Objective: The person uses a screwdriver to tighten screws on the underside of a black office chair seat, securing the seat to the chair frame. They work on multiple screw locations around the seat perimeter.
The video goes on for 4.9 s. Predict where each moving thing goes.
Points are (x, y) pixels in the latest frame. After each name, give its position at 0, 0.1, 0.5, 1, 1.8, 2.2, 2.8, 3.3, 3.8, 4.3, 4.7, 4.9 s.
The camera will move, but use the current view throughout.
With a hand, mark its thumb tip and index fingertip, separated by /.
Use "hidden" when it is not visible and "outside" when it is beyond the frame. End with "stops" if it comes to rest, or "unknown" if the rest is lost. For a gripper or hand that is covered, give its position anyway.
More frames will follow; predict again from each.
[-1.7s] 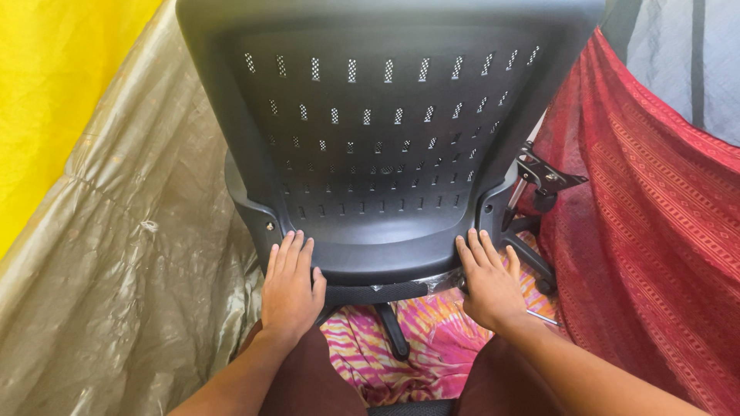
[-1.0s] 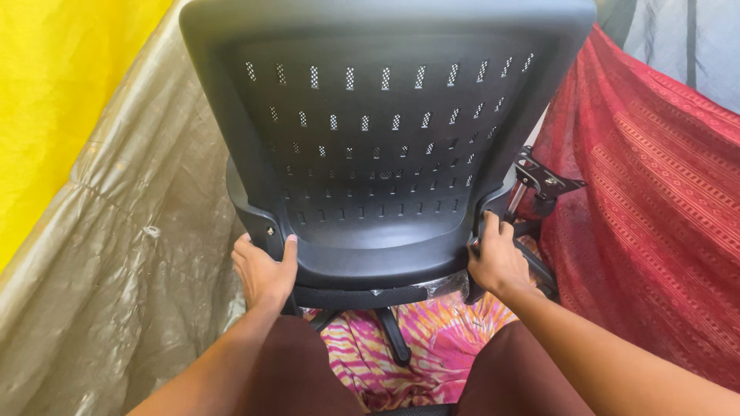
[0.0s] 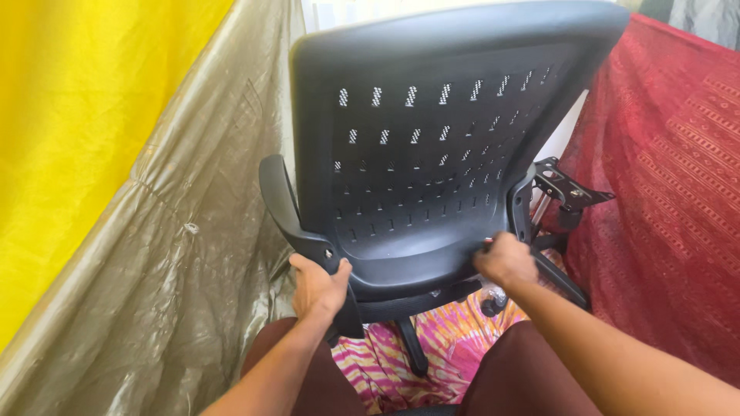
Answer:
black and red screwdriver: (487, 243) (465, 236) (434, 260) (411, 307) (405, 309) (401, 301) (404, 307) (407, 325) (393, 313) (396, 320) (392, 313) (395, 324)
small silver screw: (328, 253) (328, 253) (328, 253) (328, 253) (355, 272) (359, 271) (361, 269) (359, 273) (348, 271) stops
left hand: (346, 261)/(304, 264) (353, 265)/(306, 269) (344, 267)/(341, 267) (333, 259)/(334, 247) (344, 265)/(343, 251) (350, 269)/(349, 254) (358, 273)/(356, 258) (355, 280)/(356, 266) (347, 279)/(344, 263) (332, 265)/(342, 259) (318, 257)/(343, 252) (318, 259)/(345, 252)
right hand: (483, 255)/(494, 246) (455, 242)/(465, 235) (424, 219)/(441, 248) (429, 310)/(404, 301) (411, 295)/(403, 314) (398, 300)/(399, 307) (402, 300)/(406, 327) (406, 306)/(389, 331) (380, 310)/(388, 322) (392, 303)/(386, 327) (383, 304)/(393, 327) (386, 316)/(393, 327)

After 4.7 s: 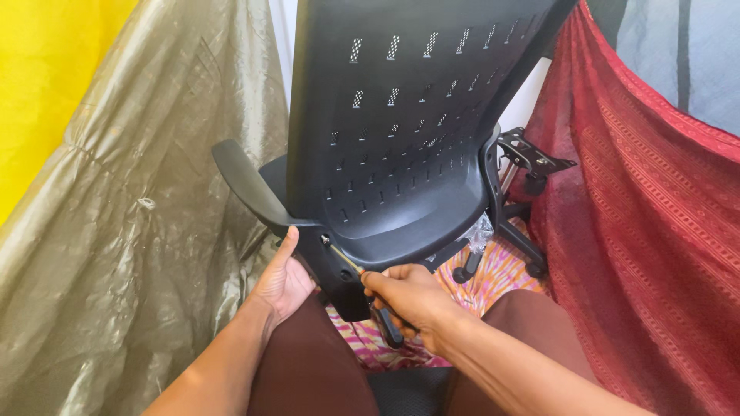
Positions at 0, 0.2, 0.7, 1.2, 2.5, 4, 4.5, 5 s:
black and red screwdriver: (372, 283) (376, 294) (375, 291) (378, 288) (360, 303) (365, 294) (365, 289) (358, 297)
left hand: (293, 229)/(319, 224) (293, 230)/(322, 224) (295, 228)/(322, 223) (300, 223)/(326, 222) (292, 222)/(323, 229) (279, 221)/(309, 216) (279, 222)/(308, 215) (292, 226)/(316, 224)
right hand: (363, 274)/(373, 297) (367, 287)/(374, 297) (365, 276)/(366, 297) (368, 269)/(364, 296) (348, 277)/(351, 306) (350, 277)/(361, 299) (348, 278)/(366, 291) (351, 274)/(339, 302)

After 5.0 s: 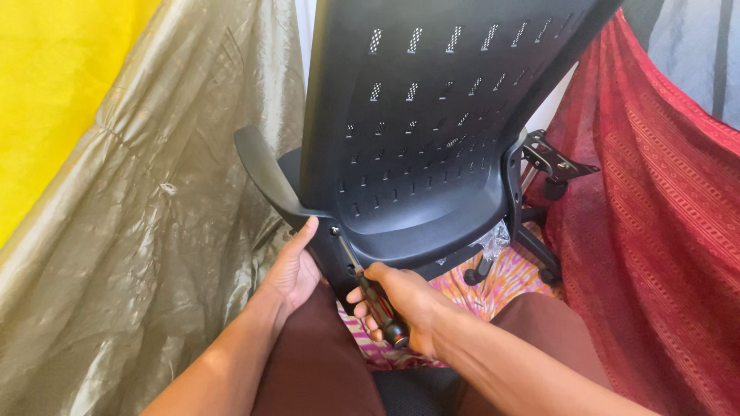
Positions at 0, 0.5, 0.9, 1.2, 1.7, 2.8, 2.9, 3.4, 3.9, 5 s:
left hand: (310, 221)/(333, 220) (325, 229)/(330, 222) (321, 241)/(320, 230) (325, 247)/(288, 224) (330, 251)/(331, 228) (332, 245)/(332, 226) (333, 244)/(334, 228) (330, 245)/(327, 232) (332, 245)/(333, 231) (332, 246)/(326, 237)
right hand: (368, 270)/(355, 298) (353, 284)/(369, 293) (363, 269)/(364, 296) (354, 277)/(379, 285) (355, 273)/(368, 289) (349, 282)/(366, 272) (354, 280)/(368, 277) (350, 289)/(365, 269) (346, 277)/(352, 295) (345, 278)/(359, 288)

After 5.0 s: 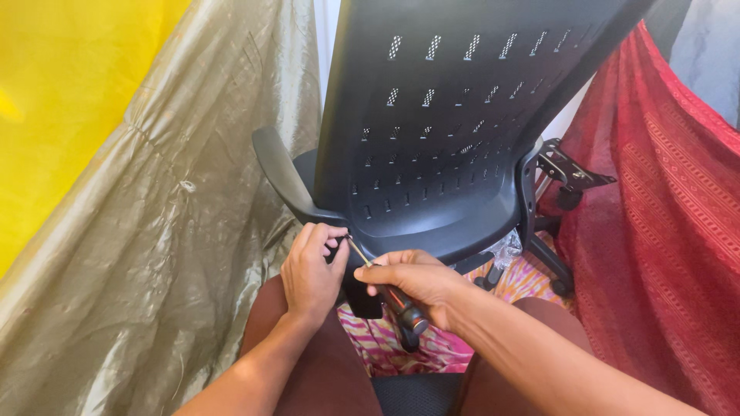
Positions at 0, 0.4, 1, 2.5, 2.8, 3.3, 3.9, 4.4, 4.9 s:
black and red screwdriver: (390, 291) (399, 292) (390, 269) (398, 282) (400, 290) (403, 279) (399, 282) stops
left hand: (346, 242)/(340, 233) (351, 238)/(339, 242) (342, 238)/(341, 234) (345, 236)/(311, 209) (345, 232)/(331, 214) (348, 232)/(341, 217) stops
right hand: (358, 273)/(371, 284) (372, 280)/(381, 283) (365, 239)/(361, 246) (391, 260)/(377, 283) (379, 270)/(379, 289) (399, 263)/(394, 284) (394, 263)/(385, 289) (381, 263)/(385, 286) (379, 264)/(396, 278)

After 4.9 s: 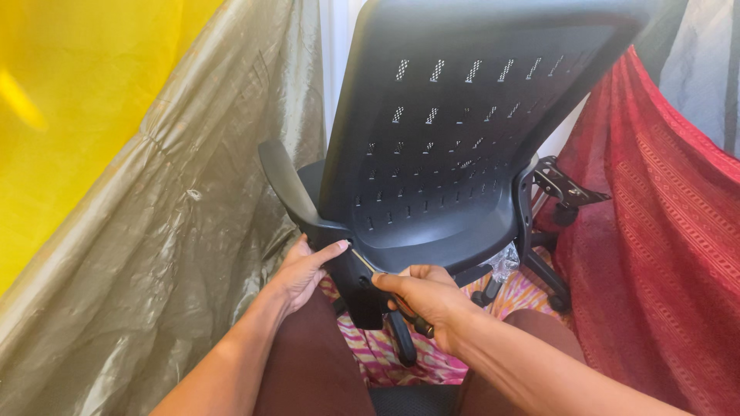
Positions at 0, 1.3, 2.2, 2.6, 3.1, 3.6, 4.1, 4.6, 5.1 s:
black office chair: (417, 165) (417, 166) (418, 164) (414, 167) (403, 170) stops
black and red screwdriver: (392, 294) (400, 296) (400, 289) (396, 276) (396, 267) (403, 273) (410, 275) (410, 271) (400, 260)
left hand: (343, 245)/(336, 226) (344, 244)/(335, 227) (347, 241)/(336, 225) (340, 230)/(335, 227) (401, 263)/(410, 277) (402, 267)/(403, 273) (410, 270)/(411, 274) (407, 265)/(410, 271) (389, 250)/(400, 266)
right hand: (375, 275)/(391, 289) (392, 284)/(391, 289) (385, 275)/(399, 292) (393, 280)/(401, 291) (409, 280)/(415, 266) (473, 315)/(498, 329) (536, 380)/(566, 415) (469, 280)/(463, 296) (400, 282)/(413, 277)

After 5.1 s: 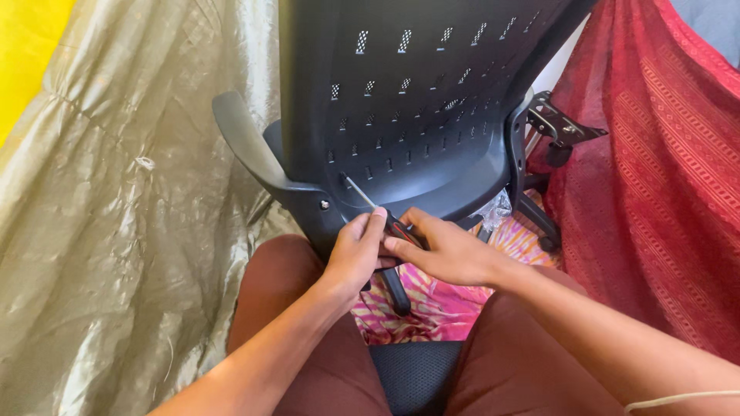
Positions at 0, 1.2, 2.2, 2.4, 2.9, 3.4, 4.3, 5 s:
black office chair: (387, 121) (387, 121) (399, 117) (399, 117) (401, 118) stops
black and red screwdriver: (391, 222) (376, 258) (388, 263) (387, 249) (395, 260) (392, 267) (396, 255) (389, 263)
small silver screw: (324, 205) (324, 205) (333, 205) (333, 205) (336, 206) (341, 204) hidden (340, 208)
left hand: (379, 212)/(392, 228) (341, 204)/(348, 213) (316, 202)/(318, 192) (317, 202)/(316, 191) (323, 204)/(322, 190) (336, 209)/(333, 192) (338, 205)/(331, 191) (333, 210)/(330, 191)
right hand: (392, 245)/(405, 239) (383, 249)/(380, 272) (379, 244)/(377, 267) (381, 242)/(395, 259) (385, 242)/(380, 266) (373, 256)/(381, 271) (388, 234)/(384, 257) (381, 238)/(370, 274)

